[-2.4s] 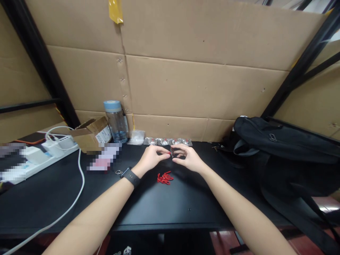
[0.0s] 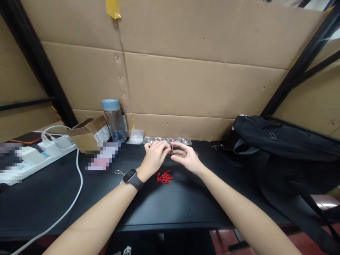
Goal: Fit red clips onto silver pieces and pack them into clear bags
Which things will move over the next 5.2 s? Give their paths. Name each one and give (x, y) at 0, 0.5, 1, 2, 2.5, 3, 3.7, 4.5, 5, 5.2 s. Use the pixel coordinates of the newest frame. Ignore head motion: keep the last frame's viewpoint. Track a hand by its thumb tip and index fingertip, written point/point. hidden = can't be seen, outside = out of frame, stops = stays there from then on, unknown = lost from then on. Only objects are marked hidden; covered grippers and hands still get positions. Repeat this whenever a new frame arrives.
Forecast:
round silver piece: (172, 149) (170, 149) (169, 148) (174, 158) (176, 160) stops
red clip: (169, 150) (169, 149) (168, 148) (177, 155) stops
small clear plastic bag: hidden hidden hidden hidden hidden hidden (137, 136) (161, 147) stops
left hand: (169, 149)/(169, 151) (167, 149)/(168, 151) (169, 148)/(169, 151) (149, 145)/(153, 142) (133, 142)/(138, 138) (132, 143)/(137, 140) (135, 137)/(136, 135) (170, 168)/(167, 168) (172, 163)/(170, 165) (172, 160)/(172, 157)
right hand: (172, 159)/(171, 145) (170, 158)/(170, 145) (173, 153)/(171, 150) (177, 154)/(176, 154) (178, 157)/(176, 156) (178, 157)/(176, 156) (179, 157)/(176, 157) (192, 158)/(188, 151) (194, 159)/(190, 153) (195, 159)/(190, 152)

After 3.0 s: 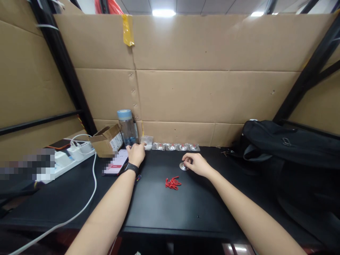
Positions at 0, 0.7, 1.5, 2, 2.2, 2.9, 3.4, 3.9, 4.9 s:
round silver piece: hidden hidden (200, 159) (200, 161) (200, 160) (179, 154) (178, 155) (179, 157) (179, 162)
red clip: hidden hidden hidden (176, 171) (179, 166) (177, 156) (176, 157) (178, 156) (181, 160)
small clear plastic bag: hidden (146, 143) (168, 153) (168, 153) (168, 153) hidden hidden hidden hidden
left hand: (142, 149)/(146, 146) (144, 143)/(146, 141) (177, 174)/(175, 173) (180, 169)/(177, 171) (180, 166)/(180, 163) (177, 156)/(177, 157) (176, 157)/(177, 158) (177, 156)/(177, 157) (181, 162)/(182, 163)
right hand: (186, 163)/(183, 162) (186, 164)/(184, 163) (200, 164)/(196, 158) (202, 165)/(198, 159) (203, 165)/(198, 158) (180, 163)/(180, 151) (178, 165)/(181, 152) (181, 157)/(178, 155) (184, 158)/(181, 159)

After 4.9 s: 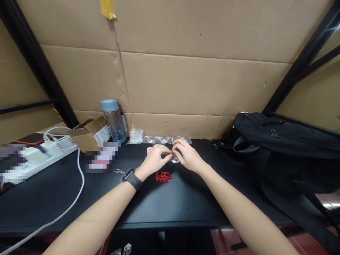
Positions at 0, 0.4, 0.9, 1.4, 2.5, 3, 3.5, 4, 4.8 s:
round silver piece: (175, 160) (175, 159) (174, 154) (178, 146) (170, 151) (180, 145) (182, 156) (178, 156) (171, 157)
round silver piece: (170, 155) (167, 157) (168, 155) (163, 146) (168, 151) (180, 146) (182, 157) (179, 157) (171, 158)
red clip: hidden hidden (176, 151) (180, 144) (170, 150) (176, 148) (178, 154) (175, 155) (170, 154)
red clip: (172, 153) (168, 153) (167, 152) (162, 145) (167, 150) (176, 148) hidden hidden (173, 162)
left hand: (172, 155)/(173, 156) (166, 154)/(168, 155) (165, 152)/(166, 154) (164, 146)/(164, 147) (169, 150)/(168, 151) (155, 154)/(161, 155) (171, 164)/(176, 161) (170, 166)/(175, 164) (169, 168)/(174, 164)
right hand: (175, 151)/(172, 152) (176, 157)/(174, 156) (177, 151)/(176, 153) (177, 145)/(179, 145) (170, 154)/(169, 145) (178, 151)/(178, 142) (179, 161)/(179, 158) (176, 162)/(177, 158) (174, 159)/(170, 158)

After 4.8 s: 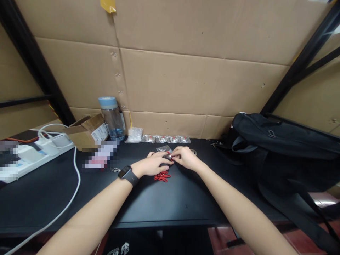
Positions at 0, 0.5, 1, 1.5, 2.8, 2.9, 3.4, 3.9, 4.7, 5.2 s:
round silver piece: (170, 157) (169, 153) (168, 154) (169, 154) (170, 154) (169, 155) hidden hidden (166, 150) (167, 153)
round silver piece: (170, 157) (169, 153) (168, 155) (169, 156) (170, 155) (169, 156) hidden hidden (166, 150) (167, 153)
left hand: (168, 168)/(173, 163) (166, 166)/(171, 161) (165, 167)/(171, 161) (165, 168)/(173, 162) (165, 168)/(172, 164) (165, 168)/(172, 164) (166, 169)/(173, 164) (164, 158)/(170, 159) (161, 152)/(160, 153) (162, 152)/(164, 145)
right hand: (173, 158)/(169, 157) (173, 154)/(172, 155) (174, 154)/(173, 157) (174, 158)/(173, 159) (169, 156)/(170, 154) (170, 156)/(169, 153) (170, 154)/(172, 147) (171, 151)/(171, 147) (172, 153)/(173, 154) (175, 154)/(172, 146)

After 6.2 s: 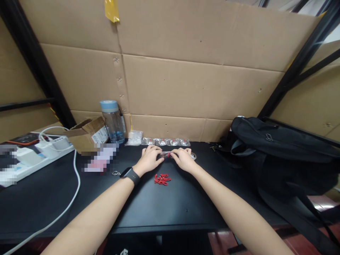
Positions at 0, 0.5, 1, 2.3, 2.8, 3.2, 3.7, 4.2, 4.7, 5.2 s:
round silver piece: (166, 155) (161, 147) (156, 146) (156, 146) hidden hidden hidden hidden hidden hidden
round silver piece: (166, 155) (161, 147) hidden hidden hidden hidden hidden hidden hidden hidden
round silver piece: (193, 156) (191, 155) (189, 154) (189, 151) (186, 152) (184, 150) (172, 151) (170, 152) stops
red clip: hidden hidden hidden hidden hidden (166, 172) (169, 153) stops
small clear plastic bag: (166, 154) (161, 147) (156, 147) stops
small clear plastic bag: hidden hidden (136, 135) (145, 144) (145, 149) stops
left hand: (164, 158)/(164, 155) (156, 149)/(156, 152) (142, 143)/(143, 140) (151, 147)/(146, 149) (163, 165)/(162, 167) (164, 169)/(163, 171) (167, 153)/(170, 153) (168, 152)/(168, 155) (166, 152)/(167, 155) (168, 154)/(168, 157)
right hand: (171, 153)/(170, 156) (178, 153)/(176, 147) (188, 158)/(184, 149) (188, 155)/(186, 152) (186, 157)/(184, 153) (183, 157)/(181, 153) (175, 159)/(174, 146) (171, 159)/(171, 147) (168, 160)/(170, 152) (172, 154)/(172, 155)

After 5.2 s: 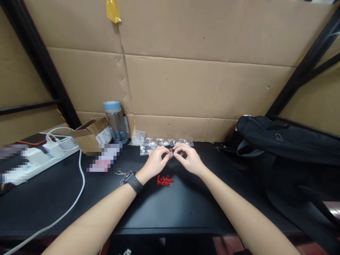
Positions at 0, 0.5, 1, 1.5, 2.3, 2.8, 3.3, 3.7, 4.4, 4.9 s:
round silver piece: (172, 152) (175, 161) (176, 164) stops
round silver piece: hidden hidden hidden (193, 156) (190, 151) (188, 151) (183, 149) (173, 151) (171, 153) (170, 152)
red clip: (172, 152) (174, 159) (178, 160) (178, 160) (178, 160) (178, 160) (178, 160) hidden hidden hidden
red clip: hidden hidden hidden (159, 179) (132, 181) (138, 185) (166, 165) (169, 155) stops
left hand: (171, 154)/(170, 158) (173, 163)/(174, 162) (165, 164)/(166, 166) (154, 178)/(160, 178) (140, 172)/(149, 169) (136, 184)/(140, 180) (166, 162)/(167, 164) (171, 158)/(170, 154) stops
right hand: (174, 154)/(174, 156) (176, 157)/(176, 158) (186, 157)/(183, 153) (195, 160)/(191, 156) (190, 156)/(188, 151) (189, 156)/(186, 152) (182, 156)/(180, 145) (174, 159)/(174, 146) (170, 162)/(171, 149) (170, 163)/(171, 149)

